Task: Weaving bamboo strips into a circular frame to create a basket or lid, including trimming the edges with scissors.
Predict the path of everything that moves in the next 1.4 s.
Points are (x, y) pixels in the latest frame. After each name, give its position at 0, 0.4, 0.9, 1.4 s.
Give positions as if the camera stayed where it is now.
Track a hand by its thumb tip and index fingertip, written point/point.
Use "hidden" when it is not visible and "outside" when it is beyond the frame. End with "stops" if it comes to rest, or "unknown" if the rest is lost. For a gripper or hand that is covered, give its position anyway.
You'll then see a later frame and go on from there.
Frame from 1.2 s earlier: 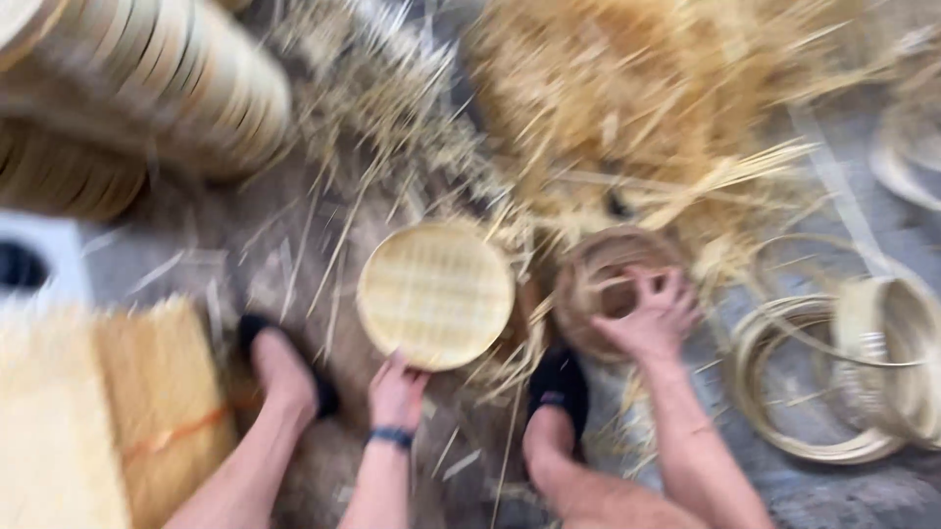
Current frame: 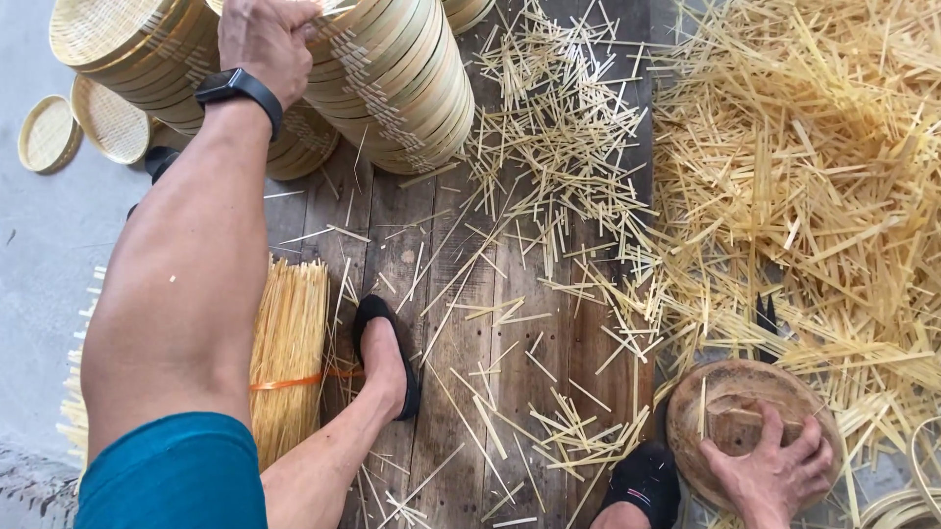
round woven bamboo tray: (287, 4) outside outside hidden
round wooden mold disc: (751, 433) (754, 425) (576, 345) (557, 328)
left hand: (293, 23)/(311, 28) (427, 111)/(410, 58) (512, 325)/(505, 302) (269, 353)/(207, 336)
right hand: (702, 446)/(760, 409) (724, 437)/(780, 403) (645, 362)/(635, 372) (692, 383)/(721, 368)

